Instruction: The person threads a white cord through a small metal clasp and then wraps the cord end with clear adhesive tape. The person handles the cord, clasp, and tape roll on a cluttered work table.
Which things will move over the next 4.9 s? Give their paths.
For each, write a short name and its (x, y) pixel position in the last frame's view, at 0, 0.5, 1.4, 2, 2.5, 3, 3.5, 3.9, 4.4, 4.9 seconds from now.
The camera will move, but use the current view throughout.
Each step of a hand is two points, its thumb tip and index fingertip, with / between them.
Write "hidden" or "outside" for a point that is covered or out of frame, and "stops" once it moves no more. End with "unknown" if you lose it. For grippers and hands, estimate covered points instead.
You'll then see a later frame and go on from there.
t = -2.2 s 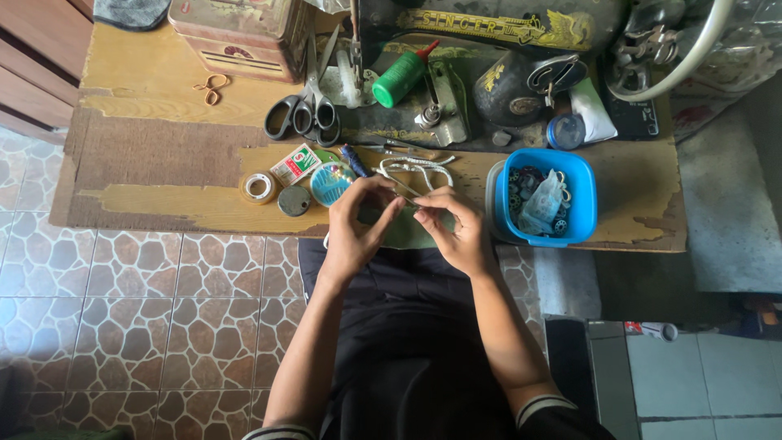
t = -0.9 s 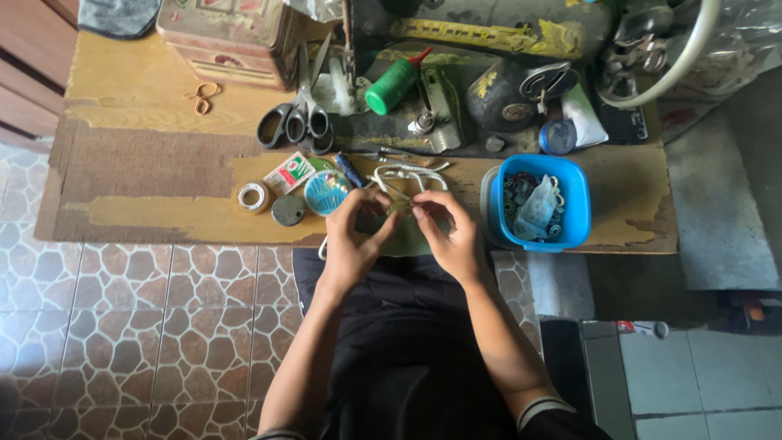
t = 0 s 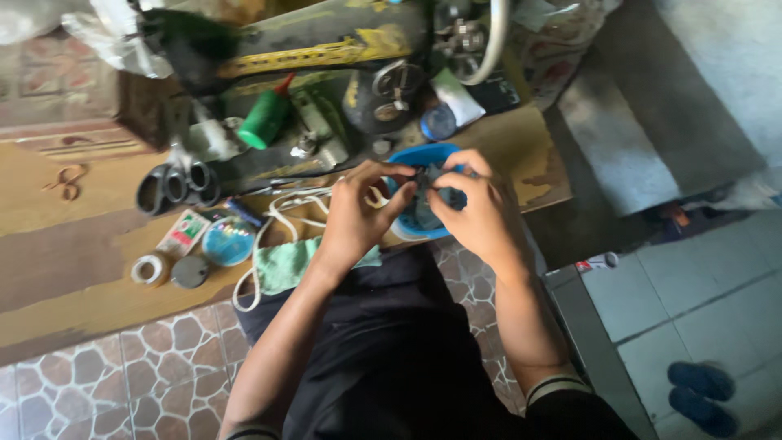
roll of clear yellowish tape: (149, 270) (149, 270) (149, 270) (149, 270) (149, 270) (161, 269) (307, 237) (346, 228) (330, 223) (321, 229)
left hand: (411, 191)/(408, 174) (392, 190)/(390, 180) (199, 279)/(175, 270) (216, 289)/(166, 275) (196, 286)/(163, 278) (168, 282)/(128, 275) (303, 270)/(278, 259) (330, 264)/(312, 251) (305, 252)/(297, 237) (316, 258)/(288, 221)
right hand: (429, 193)/(438, 187) (438, 192)/(446, 183) (263, 275)/(258, 271) (243, 281)/(241, 277) (249, 282)/(245, 280) (258, 280)/(253, 276) (317, 256)/(314, 213) (351, 229)/(354, 208) (338, 227)/(343, 210) (334, 255)/(333, 213)

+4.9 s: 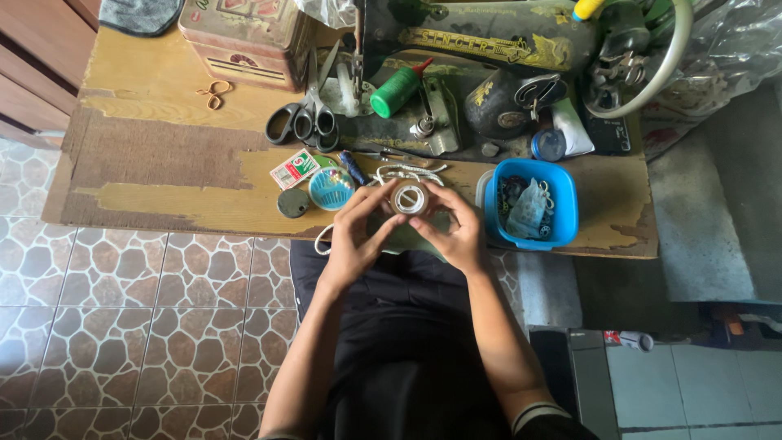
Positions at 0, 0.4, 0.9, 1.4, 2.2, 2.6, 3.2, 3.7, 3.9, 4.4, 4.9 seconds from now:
left hand: (406, 221)/(396, 178) (408, 224)/(401, 183) (406, 223)/(404, 186) (400, 214)/(399, 180) (393, 222)/(390, 188) (404, 225)/(402, 184) (406, 230)/(404, 188) (410, 228)/(405, 184) (413, 229)/(408, 184) (414, 234)/(408, 190) (409, 231)/(395, 196)
right hand: (415, 224)/(427, 187) (416, 224)/(428, 192) (427, 216)/(429, 188) (416, 213)/(421, 186) (405, 231)/(413, 193) (405, 231)/(417, 185) (406, 229)/(413, 190) (408, 233)/(422, 184) (408, 234)/(434, 178) (407, 237)/(432, 185) (400, 231)/(414, 183)

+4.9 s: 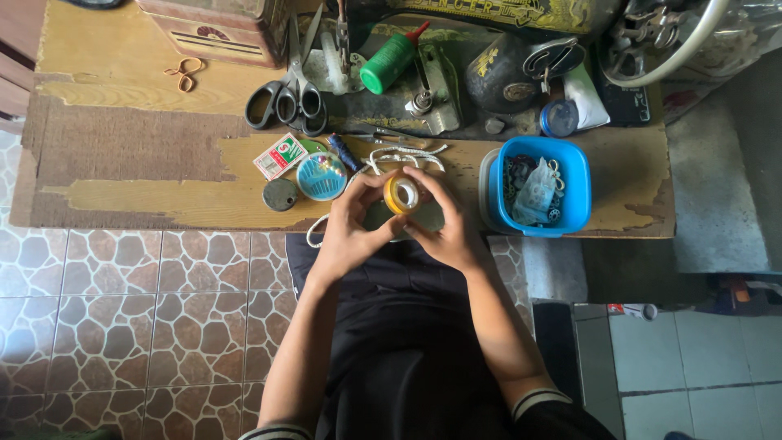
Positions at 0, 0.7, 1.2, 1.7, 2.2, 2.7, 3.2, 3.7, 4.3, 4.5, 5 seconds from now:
left hand: (405, 221)/(389, 183) (411, 221)/(403, 172) (409, 223)/(406, 170) (409, 216)/(397, 169) (403, 212)/(393, 172) (403, 215)/(392, 167) (404, 213)/(392, 170) (405, 215)/(393, 172) (399, 205)/(388, 171) (399, 200)/(389, 169) (389, 202)/(379, 168)
right hand: (396, 221)/(409, 167) (417, 217)/(420, 169) (415, 213)/(419, 170) (424, 211)/(431, 172) (410, 212)/(418, 183) (409, 214)/(414, 175) (410, 212)/(413, 175) (412, 213)/(414, 178) (416, 203)/(416, 187) (416, 205)/(416, 186) (409, 203)/(410, 181)

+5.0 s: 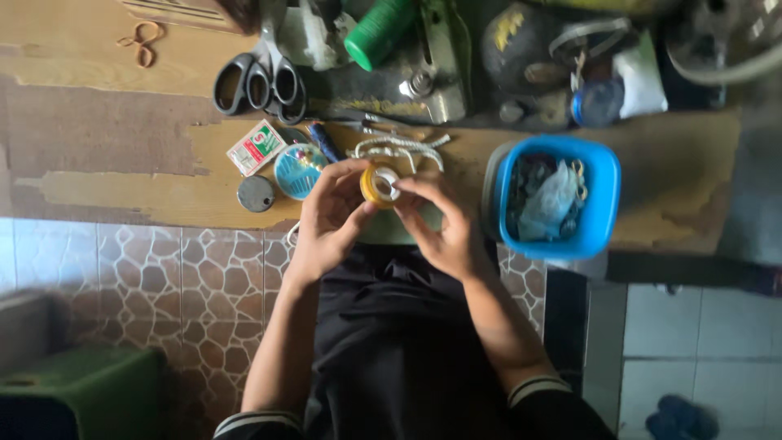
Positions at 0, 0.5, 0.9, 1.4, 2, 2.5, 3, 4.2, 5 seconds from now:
roll of clear yellowish tape: (381, 186) (380, 170) (370, 144) (368, 147) (386, 194) (388, 181) (387, 169) (397, 176) (395, 169)
left hand: (375, 207)/(367, 165) (374, 198)/(357, 159) (368, 169)/(343, 127) (361, 174)/(337, 147) (372, 219)/(363, 188) (377, 210)/(369, 165) (370, 186)/(361, 149) (367, 193)/(366, 178) (370, 184)/(367, 148)
right hand: (399, 208)/(401, 185) (398, 198)/(411, 163) (385, 171)/(398, 133) (381, 178)/(396, 140) (395, 217)/(420, 174) (394, 207)/(424, 158) (406, 190)/(422, 147) (388, 198)/(419, 161) (386, 193)/(418, 172)

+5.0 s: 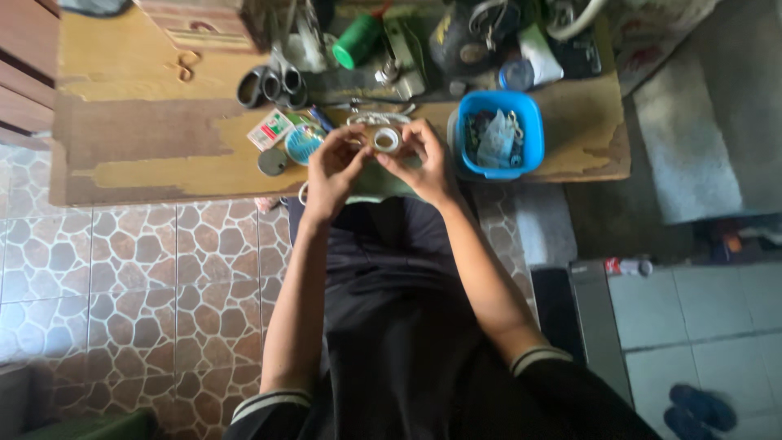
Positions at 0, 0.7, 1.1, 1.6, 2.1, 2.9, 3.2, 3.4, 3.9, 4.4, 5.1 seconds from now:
roll of clear yellowish tape: (386, 139) (386, 135) (377, 135) (377, 134) (372, 134) (371, 136) (367, 134) (370, 142) (365, 149) (376, 124) (367, 145)
left hand: (369, 151)/(364, 126) (382, 159)/(374, 129) (365, 148)/(362, 121) (369, 155)/(363, 120) (371, 155)/(362, 117) (370, 151)/(360, 120) (369, 153)/(353, 111) (370, 157)/(355, 126) (358, 140)/(367, 134) (353, 135)/(365, 153) (355, 142)/(370, 130)
right hand: (382, 159)/(404, 141) (384, 153)/(392, 118) (382, 160)/(387, 115) (385, 160)/(392, 120) (386, 155)/(394, 133) (391, 151)/(392, 131) (388, 150)/(388, 138) (386, 152)/(388, 140) (384, 174)/(382, 159) (380, 173)/(383, 129) (380, 174)/(379, 141)

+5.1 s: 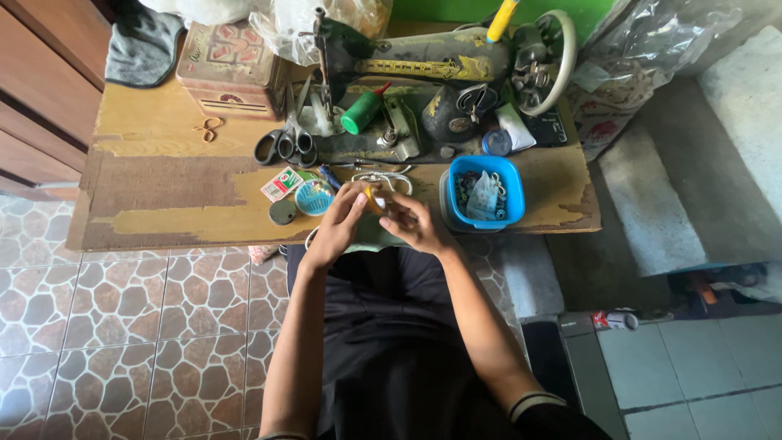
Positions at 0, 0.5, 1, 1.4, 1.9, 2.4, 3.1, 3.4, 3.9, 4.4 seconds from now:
left hand: (365, 197)/(377, 187) (377, 208)/(368, 172) (382, 218)/(375, 179) (382, 221)/(377, 177) (375, 212)/(357, 169) (374, 212)/(360, 174) (371, 204)/(371, 189) (374, 202)/(369, 201) (373, 199)/(374, 195) (378, 202)/(372, 207)
right hand: (384, 225)/(383, 197) (383, 222)/(382, 186) (386, 212)/(388, 182) (388, 211)/(386, 184) (388, 212)/(387, 181) (387, 216)/(389, 180) (393, 203)/(390, 201) (390, 204)/(394, 205) (391, 201)/(389, 198) (398, 199)/(393, 189)

